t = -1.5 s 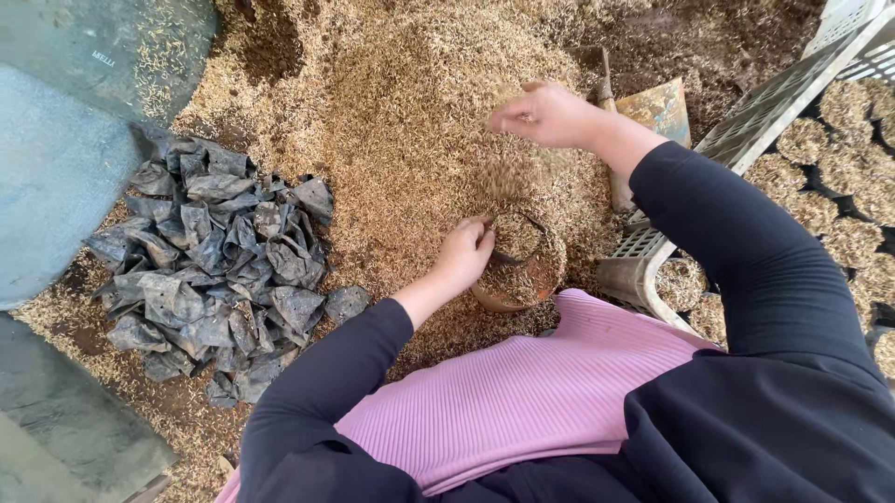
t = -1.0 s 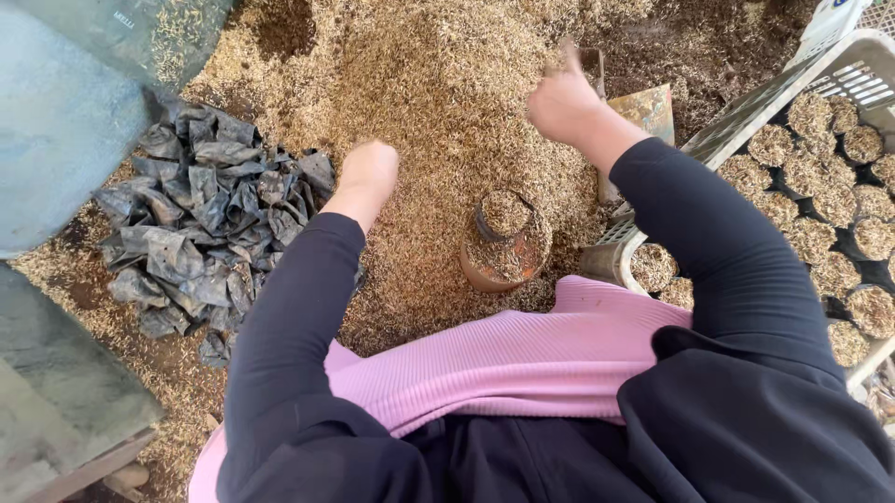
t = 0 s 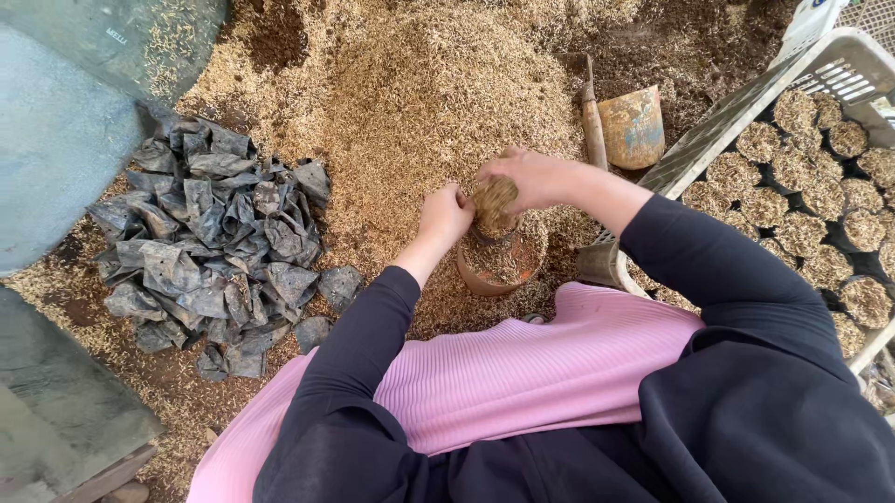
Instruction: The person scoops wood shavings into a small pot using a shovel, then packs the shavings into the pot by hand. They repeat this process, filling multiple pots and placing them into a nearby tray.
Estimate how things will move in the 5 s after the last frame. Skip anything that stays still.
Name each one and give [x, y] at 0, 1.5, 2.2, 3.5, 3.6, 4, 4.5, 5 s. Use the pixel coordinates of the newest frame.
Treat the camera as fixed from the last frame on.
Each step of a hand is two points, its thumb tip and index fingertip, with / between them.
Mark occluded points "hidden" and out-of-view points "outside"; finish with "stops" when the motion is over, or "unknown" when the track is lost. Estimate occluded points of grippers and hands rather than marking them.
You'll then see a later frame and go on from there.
left hand: [469, 205]/[464, 204] [477, 230]/[478, 246] [481, 224]/[485, 244] [476, 212]/[467, 220] [473, 215]/[468, 225] [483, 212]/[468, 212] [477, 209]/[473, 219] [480, 216]/[481, 229]
right hand: [513, 216]/[483, 181] [502, 247]/[489, 227] [496, 226]/[486, 220] [500, 231]/[492, 221] [515, 237]/[496, 233] [514, 187]/[517, 169] [502, 221]/[493, 206] [498, 226]/[489, 209]

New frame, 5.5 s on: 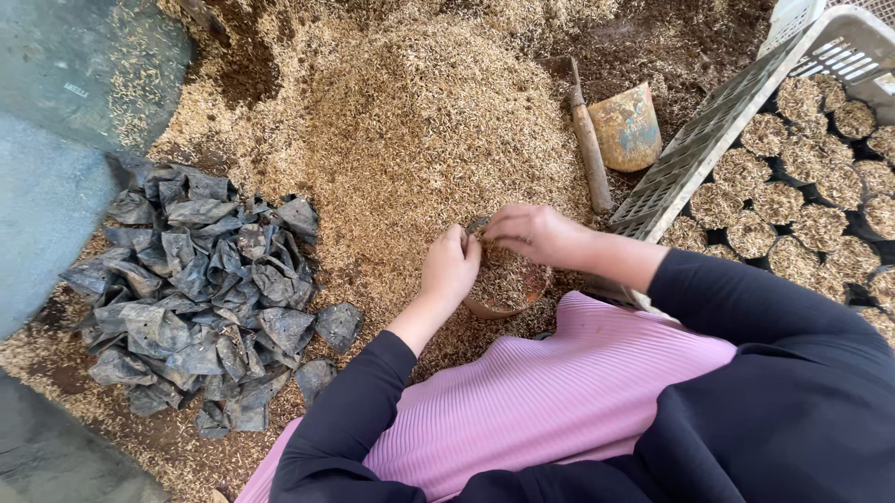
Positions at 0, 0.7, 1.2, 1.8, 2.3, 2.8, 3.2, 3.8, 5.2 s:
small black plastic seedling bag: [491, 240] [491, 238] [489, 236] [492, 236] [493, 239] [492, 242] [485, 236] [491, 237] [873, 89]
left hand: [476, 237]/[468, 250] [467, 236]/[458, 246] [477, 239]/[465, 247] [487, 236]/[484, 212] [479, 229]/[471, 217] [472, 232]/[468, 234] [471, 229]/[465, 233] [470, 228]/[462, 233] [420, 220]/[420, 204]
right hand: [504, 245]/[492, 238] [511, 237]/[502, 226] [510, 243]/[490, 240] [499, 255]/[492, 237] [501, 202]/[494, 187] [502, 234]/[488, 221] [506, 258]/[484, 249] [514, 257]/[486, 249] outside

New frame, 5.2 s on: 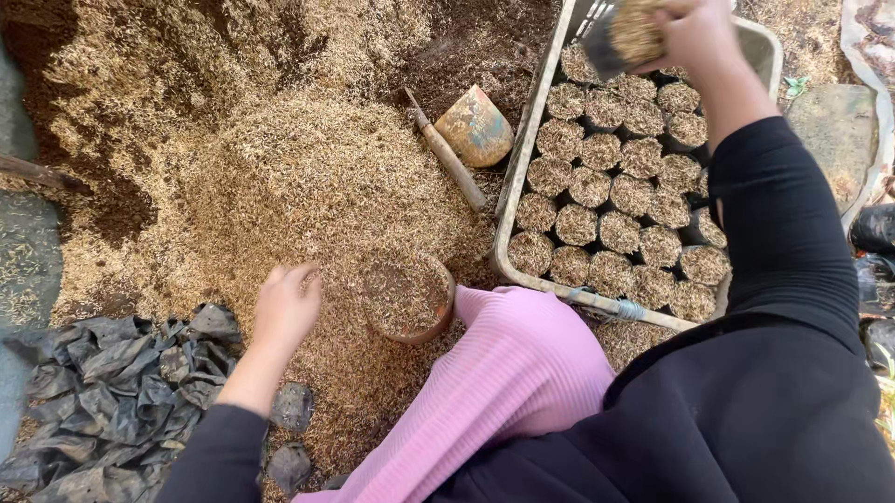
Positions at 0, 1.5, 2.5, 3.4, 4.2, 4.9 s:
small black plastic seedling bag: hidden hidden [263, 273] [297, 246] [317, 262] [330, 259]
left hand: [316, 283]/[313, 267] [195, 398]/[190, 396] [269, 277]/[267, 274] [279, 261]/[278, 249] [299, 269]/[303, 257] [318, 265]/[317, 245]
right hand: [655, 12]/[646, 15] [390, 135]/[388, 121] [296, 247]/[300, 245] [325, 228]/[320, 225] [333, 211]/[326, 201] [353, 260]/[339, 259]

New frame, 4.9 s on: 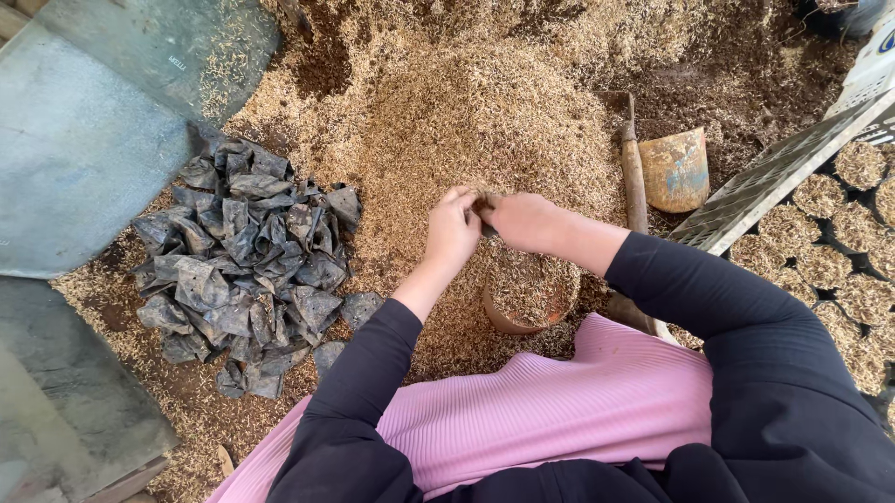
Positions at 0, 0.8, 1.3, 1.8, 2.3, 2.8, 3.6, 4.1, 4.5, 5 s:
small black plastic seedling bag: [484, 214] [510, 241] [520, 241] [509, 244] [518, 242] [515, 249] [516, 240] [525, 250] [511, 251] [506, 247]
left hand: [472, 213]/[481, 195] [493, 242]/[505, 241] [502, 247]/[501, 222] [504, 259]/[501, 226] [494, 244]/[507, 223] [496, 248]/[501, 238] [498, 234]/[503, 220] [505, 243]/[511, 225] [496, 257]/[503, 228] [495, 260]/[503, 230]
right hand: [506, 228]/[492, 218] [521, 224]/[521, 190] [500, 212]/[506, 191] [525, 258]/[531, 254] [538, 223]/[552, 202] [534, 239]/[515, 218] [540, 212]/[559, 177] [546, 234]/[535, 216] [526, 255]/[510, 247] [526, 270]/[505, 249]

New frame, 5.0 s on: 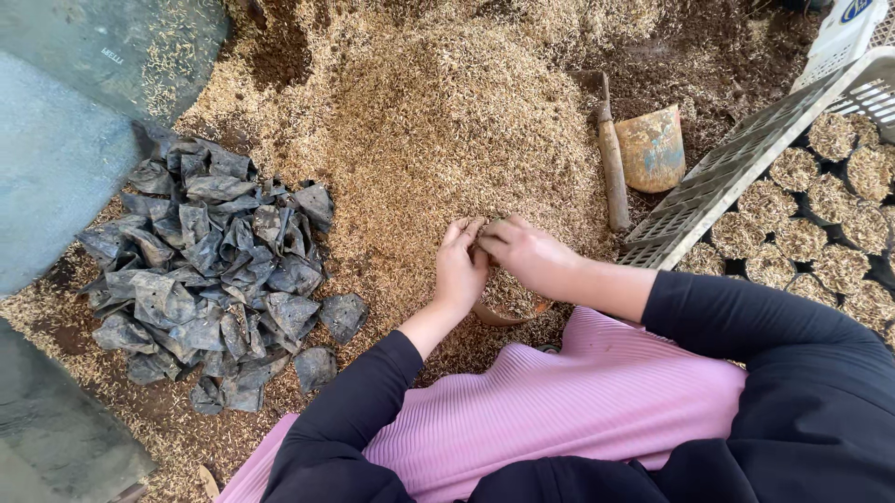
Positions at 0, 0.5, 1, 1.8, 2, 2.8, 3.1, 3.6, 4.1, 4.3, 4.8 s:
small black plastic seedling bag: [487, 238] [494, 240] [505, 242] [491, 239] [494, 238] [495, 246] [498, 248] [503, 245] [499, 248] stops
left hand: [476, 251]/[482, 220] [479, 253]/[484, 222] [497, 266]/[503, 249] [472, 237]/[470, 235] [474, 238]/[467, 235] [485, 252]/[496, 271] [476, 243]/[491, 260] [470, 217]/[466, 226] [475, 235]/[469, 236] [470, 239]/[463, 244] [472, 244]/[477, 257]
right hand: [508, 260]/[485, 239] [507, 239]/[492, 242] [515, 199]/[509, 180] [513, 258]/[496, 248] [510, 231]/[493, 223] [518, 268]/[497, 253] [507, 251]/[497, 243] [507, 210]/[503, 185] [516, 254]/[499, 222] [507, 256]/[490, 225] [508, 233]/[489, 229]

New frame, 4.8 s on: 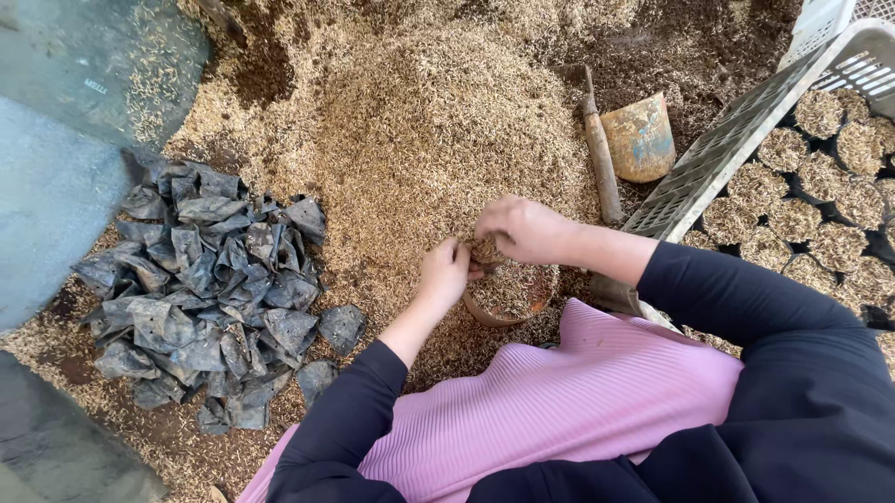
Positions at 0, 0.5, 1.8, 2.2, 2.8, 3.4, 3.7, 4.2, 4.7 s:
left hand: [465, 247]/[471, 260] [468, 257]/[477, 265] [473, 245]/[459, 251] [482, 283]/[492, 267] [469, 282]/[473, 274] [474, 285]/[482, 274] [488, 285]/[487, 273] [460, 280]/[472, 268] [470, 278]/[475, 268]
right hand: [499, 234]/[480, 232] [501, 238]/[493, 226] [507, 209]/[495, 212] [496, 214]/[489, 197] [501, 267]/[486, 263] [507, 270]/[491, 263] [533, 253]/[513, 225] [506, 253]/[485, 235] [493, 262]/[483, 258]

